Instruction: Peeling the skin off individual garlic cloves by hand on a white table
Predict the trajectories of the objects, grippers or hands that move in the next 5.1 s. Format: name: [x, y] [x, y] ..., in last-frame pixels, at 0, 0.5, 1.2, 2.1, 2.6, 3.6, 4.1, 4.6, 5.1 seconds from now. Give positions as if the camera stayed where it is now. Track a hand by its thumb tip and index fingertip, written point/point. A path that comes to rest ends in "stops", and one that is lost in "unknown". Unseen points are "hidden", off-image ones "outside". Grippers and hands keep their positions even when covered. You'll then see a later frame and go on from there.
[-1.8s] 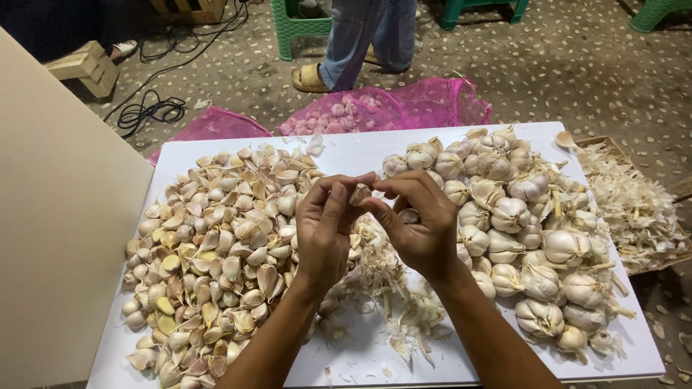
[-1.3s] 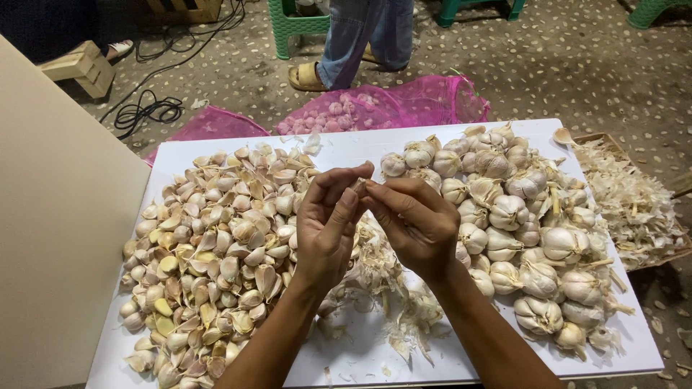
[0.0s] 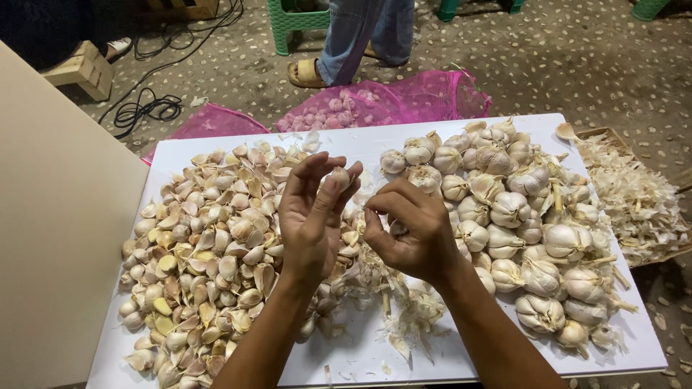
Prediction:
pinkish garlic clove: [338, 179] [352, 186] [349, 188] [349, 199] [338, 200] [356, 188] [361, 198] [344, 188] hidden
plump white garlic clove: [398, 227] [403, 218] [398, 222] [398, 224] [398, 225] hidden hidden hidden [396, 177]
left hand: [333, 182]/[325, 158] [347, 188]/[358, 163] [343, 191]/[351, 169] [340, 180]/[346, 190] [356, 190]/[346, 189] [339, 190]/[350, 169] [348, 189]/[368, 175] [335, 180]/[343, 171] [274, 189]/[264, 186]
right hand: [365, 206]/[363, 212] [367, 192]/[365, 194] [360, 202]/[358, 199] [353, 209]/[349, 198] [360, 206]/[355, 207] [369, 193]/[363, 203] [361, 210]/[365, 232] [377, 192]/[366, 187] [398, 173]/[398, 147]

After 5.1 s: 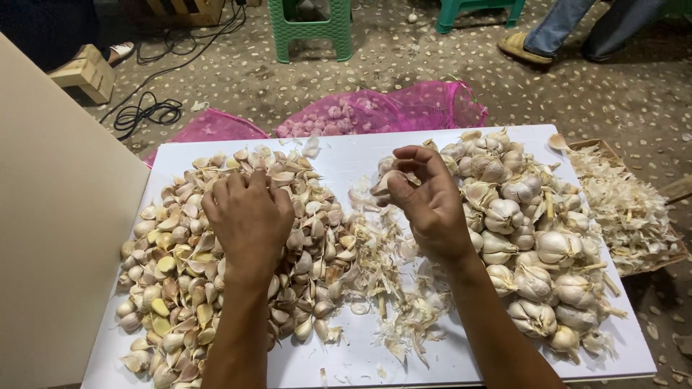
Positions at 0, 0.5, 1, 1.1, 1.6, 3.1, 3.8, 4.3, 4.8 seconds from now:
slender garlic clove: [383, 186] [370, 186] [368, 193] [368, 194] [355, 191] [364, 203] [335, 211] stops
plump white garlic clove: [394, 180] [381, 181] [377, 192] [379, 193] [376, 192] hidden [378, 189] [370, 189] [365, 200]
left hand: [274, 191]/[265, 188] [377, 200]/[370, 181] [365, 199]/[366, 182] [366, 200]/[366, 182] [357, 195]/[360, 182] [366, 212]/[367, 198] [366, 207]/[359, 193] [366, 203]/[362, 189] [357, 204]/[360, 196]
right hand: [395, 177]/[396, 153] [376, 183]/[374, 159] [381, 193]/[374, 179] [381, 194]/[373, 180] [388, 184]/[372, 173] [396, 201]/[386, 222] [380, 194]/[378, 168] [375, 194]/[377, 178] [382, 186]/[375, 196]

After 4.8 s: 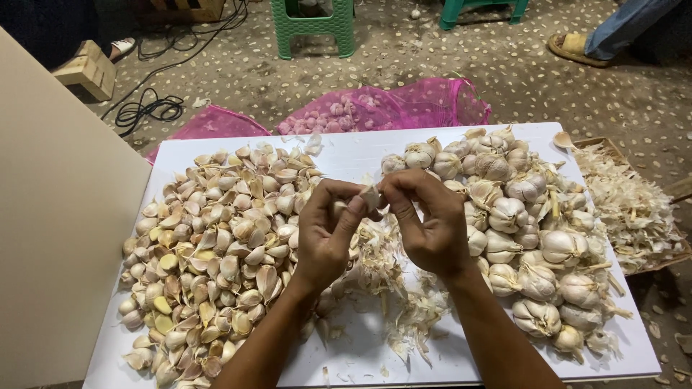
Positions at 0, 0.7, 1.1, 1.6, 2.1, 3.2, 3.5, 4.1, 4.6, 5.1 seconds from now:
plump white garlic clove: [369, 198] [352, 196] [354, 194] [344, 201] [342, 200] [342, 203] [347, 204] [337, 210] [335, 215] [335, 216]
left hand: [361, 202]/[364, 194] [341, 191]/[359, 190] [336, 188]/[359, 186] [331, 185]/[352, 187] [326, 184]/[345, 187] [337, 178]/[345, 212] [336, 179]/[351, 206] [339, 182]/[346, 217] stops
right hand: [386, 183]/[380, 194] [356, 205]/[358, 195] [357, 206]/[362, 208] [354, 208]/[352, 204] [379, 193]/[364, 211] [349, 214]/[347, 199] [361, 205]/[361, 208] [347, 218]/[346, 204] [346, 224]/[343, 210] [349, 222]/[345, 214]

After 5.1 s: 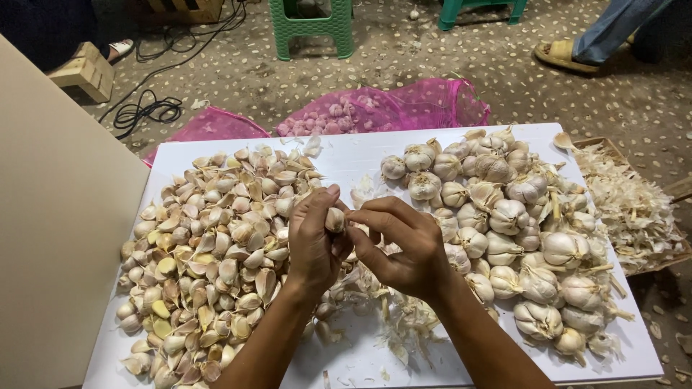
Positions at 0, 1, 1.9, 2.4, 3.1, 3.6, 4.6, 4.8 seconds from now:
plump white garlic clove: [335, 219] [333, 216] [343, 210] [357, 204] [355, 197] stops
left hand: [336, 186]/[342, 217] [328, 181]/[333, 218] [331, 180]/[343, 209] [359, 193]/[360, 176] [345, 194]/[365, 174] [344, 186]/[351, 183] [350, 186]/[352, 183] [353, 188]/[355, 184]
right hand: [349, 226]/[345, 217] [345, 226]/[337, 219] [351, 217]/[346, 212] [376, 201]/[373, 205] [410, 183]/[410, 213] [368, 203]/[370, 198] [368, 202]/[366, 203] [372, 200]/[368, 204]

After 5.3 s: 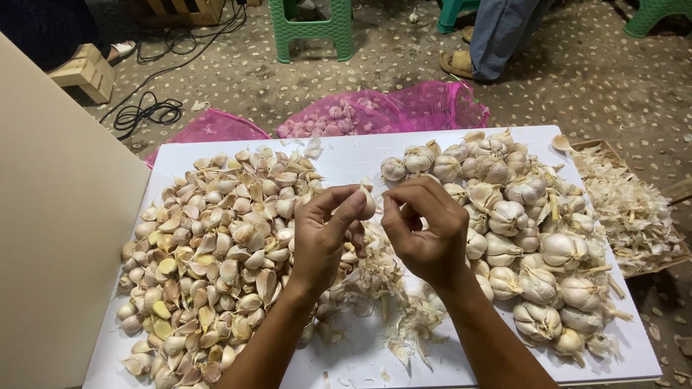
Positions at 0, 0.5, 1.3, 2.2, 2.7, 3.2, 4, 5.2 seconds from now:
slender garlic clove: hidden hidden [365, 198] [358, 190] [373, 192] [366, 187] [387, 204] hidden
left hand: [360, 194]/[367, 191] [355, 194]/[366, 180] [373, 205]/[367, 182] [353, 192]/[355, 176] [373, 204]/[369, 181] [366, 200]/[361, 178] [377, 216]/[394, 215] [366, 191]/[382, 179]
right hand: [388, 193]/[384, 201] [409, 188]/[403, 171] [379, 200]/[379, 201] [377, 213]/[374, 219] [381, 194]/[381, 189] [376, 202]/[376, 208] [391, 199]/[390, 209] [285, 268]/[281, 269]

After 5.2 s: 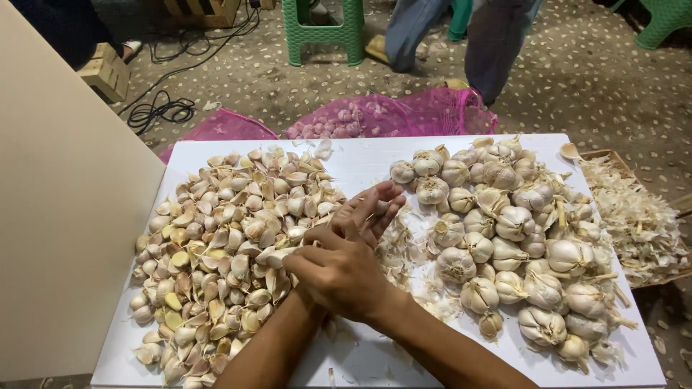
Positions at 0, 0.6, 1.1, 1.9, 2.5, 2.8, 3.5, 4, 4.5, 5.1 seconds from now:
rounded pale garlic clove: [279, 257] [361, 190] [378, 195] [355, 186] [370, 201] [371, 202] [376, 192] [373, 193] [354, 192] [368, 193]
left hand: [375, 193]/[391, 182] [349, 185]/[369, 169] [373, 198]/[374, 182] [341, 180]/[352, 175] [357, 192]/[369, 188] [358, 193]/[370, 187] [368, 196]/[370, 182] [367, 196]/[367, 184] [342, 181]/[356, 168] [367, 195]/[360, 184]
right hand: [295, 264]/[291, 265] [378, 200]/[372, 180] [383, 195]/[382, 191] [373, 204]/[381, 192] [390, 196]/[390, 201] [416, 191]/[409, 203] [379, 201]/[377, 202] [376, 202]/[378, 203] [390, 200]/[388, 186] [379, 200]/[378, 196]

